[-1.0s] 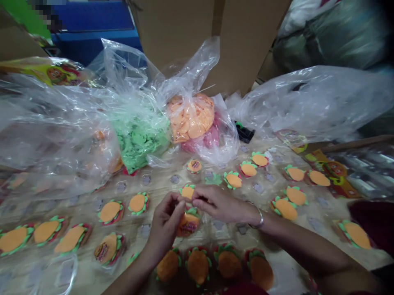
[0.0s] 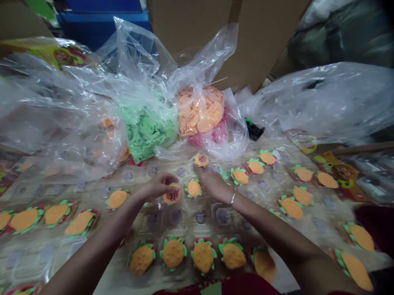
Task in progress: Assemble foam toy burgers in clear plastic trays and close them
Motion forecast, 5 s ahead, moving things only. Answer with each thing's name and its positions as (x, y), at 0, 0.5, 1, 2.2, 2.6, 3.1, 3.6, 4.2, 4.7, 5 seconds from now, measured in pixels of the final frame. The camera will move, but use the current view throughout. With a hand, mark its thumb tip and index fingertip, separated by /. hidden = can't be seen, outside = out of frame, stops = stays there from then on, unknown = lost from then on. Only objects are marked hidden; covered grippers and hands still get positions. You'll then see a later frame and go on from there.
foam burger in clear clamshell tray: (172, 194) (165, 180) (175, 179) stops
foam burger in clear clamshell tray: (193, 188) (193, 188) (197, 189) (190, 204) (192, 203) (193, 232) outside outside outside outside
left hand: (180, 189)/(179, 183) (173, 175)/(177, 167) (187, 185)/(192, 173) (181, 192)/(186, 183) (185, 189)/(189, 184) (194, 212)/(191, 212) outside (196, 283)/(198, 275) outside/(207, 294) (202, 294)/outside
right hand: (206, 182)/(200, 178) (207, 180)/(209, 180) (209, 185)/(210, 185) (202, 200)/(199, 189) (203, 192)/(202, 194) (200, 211)/(201, 212) outside (203, 276)/(208, 284) (223, 283)/(230, 294) (217, 283)/(222, 293)

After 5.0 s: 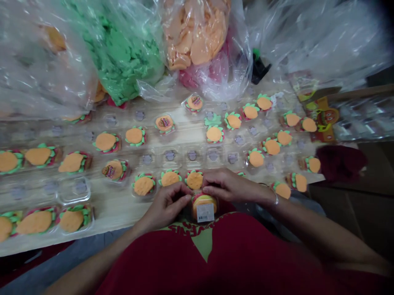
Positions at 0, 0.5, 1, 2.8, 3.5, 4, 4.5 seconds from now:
foam burger in clear clamshell tray: (204, 207) (203, 184) (197, 183) hidden hidden (196, 136) (192, 140)
left hand: (192, 198)/(192, 200) (195, 194)/(200, 173) (195, 166)/(187, 172) unknown
right hand: (205, 191)/(208, 196) (205, 173)/(201, 179) (216, 171)/(208, 174) (262, 61)/(261, 67) (265, 73)/(266, 77) (249, 94)/(247, 102) (209, 118)/(213, 118)

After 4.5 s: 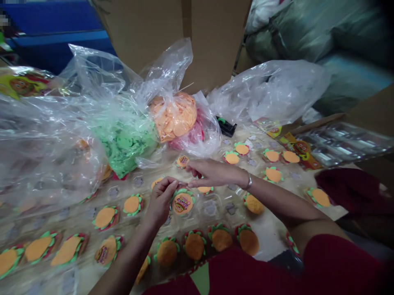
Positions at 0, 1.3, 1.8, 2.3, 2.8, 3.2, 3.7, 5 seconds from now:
foam burger in clear clamshell tray: (182, 203) (158, 186) (155, 188) stops
foam burger in clear clamshell tray: (205, 189) (205, 189) (206, 185) (197, 177) (188, 184) (187, 199) (188, 206) outside
left hand: (180, 182)/(178, 186) (170, 191)/(166, 176) (199, 179)/(197, 182) (188, 170)/(188, 171) (179, 175)/(185, 175) (183, 185)/(185, 185) (178, 198)/(186, 187) outside
right hand: (190, 183)/(195, 181) (191, 160)/(191, 160) (216, 183)/(214, 184) (208, 173)/(209, 174) (203, 178)/(199, 168) (199, 214)/(191, 191) (196, 195)/(195, 194) outside

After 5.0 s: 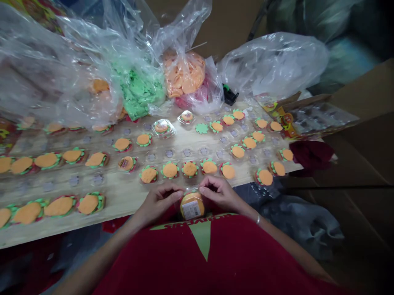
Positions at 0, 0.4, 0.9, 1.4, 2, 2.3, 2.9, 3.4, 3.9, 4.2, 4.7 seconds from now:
foam burger in clear clamshell tray: (192, 206) (192, 210) (197, 213) (193, 209) (191, 202) (186, 197) (182, 187) (189, 193) (193, 196) (190, 191) (193, 161)
left hand: (184, 193)/(186, 196) (183, 199)/(183, 200) (186, 201)/(186, 205) (183, 198)/(184, 201) (181, 194)/(178, 198) (185, 185)/(180, 192) (175, 168)/(178, 174) (182, 173)/(187, 181) (191, 181)/(194, 186) (186, 174)/(189, 178) (187, 162)/(190, 150)
right hand: (200, 189)/(202, 192) (200, 193)/(202, 197) (191, 199)/(194, 200) (188, 194)/(191, 198) (189, 189)/(190, 192) (192, 184)/(194, 187) (189, 172)/(189, 174) (194, 177)/(194, 176) (197, 181)/(194, 183) (195, 176)/(196, 179) (183, 169)/(185, 167)

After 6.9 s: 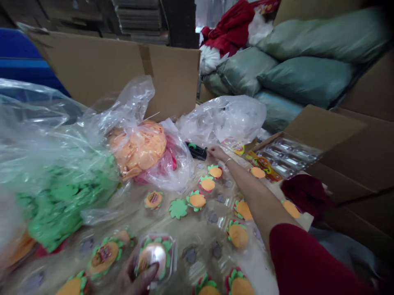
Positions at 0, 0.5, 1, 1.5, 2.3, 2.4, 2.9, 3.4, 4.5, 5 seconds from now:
foam burger in clear clamshell tray: (106, 256) (106, 256) (106, 256) (106, 256) (106, 256) (106, 256) (95, 282) (113, 246) (120, 238) (120, 238)
foam burger in clear clamshell tray: (154, 258) (144, 234) (144, 237) (166, 243) (165, 228) stops
green foam lettuce piece: (179, 208) (179, 208) (179, 208) (179, 208) (179, 208) (179, 208) (181, 219) (100, 167) hidden hidden
left hand: (156, 255)/(152, 235) (143, 239)/(144, 226) (143, 242)/(140, 230) (168, 246)/(163, 236) (158, 238)/(157, 216) (154, 234)/(153, 214) (107, 283)/(97, 242) (118, 254)/(113, 228) (139, 206)/(138, 202) (198, 209)/(196, 208)
right hand: (211, 151)/(211, 153) (161, 234)/(167, 218) (167, 226)/(170, 230) (180, 224)/(185, 229) (177, 210)/(175, 213) (177, 209)/(176, 213) (182, 209)/(181, 211) (121, 171)/(120, 172) (215, 188)/(214, 189) (219, 204)/(214, 201)

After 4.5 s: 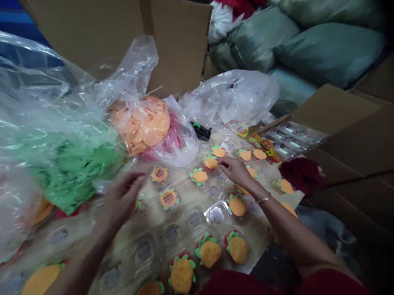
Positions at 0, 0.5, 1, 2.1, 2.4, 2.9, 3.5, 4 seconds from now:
foam burger in clear clamshell tray: (199, 176) (199, 176) (192, 172) outside outside outside outside outside
left hand: (148, 179)/(146, 176) (201, 185)/(199, 184) (193, 177)/(192, 174) outside outside outside outside outside
right hand: (219, 166)/(216, 168) (220, 181)/(216, 178) (213, 176)/(210, 175) outside outside outside outside outside

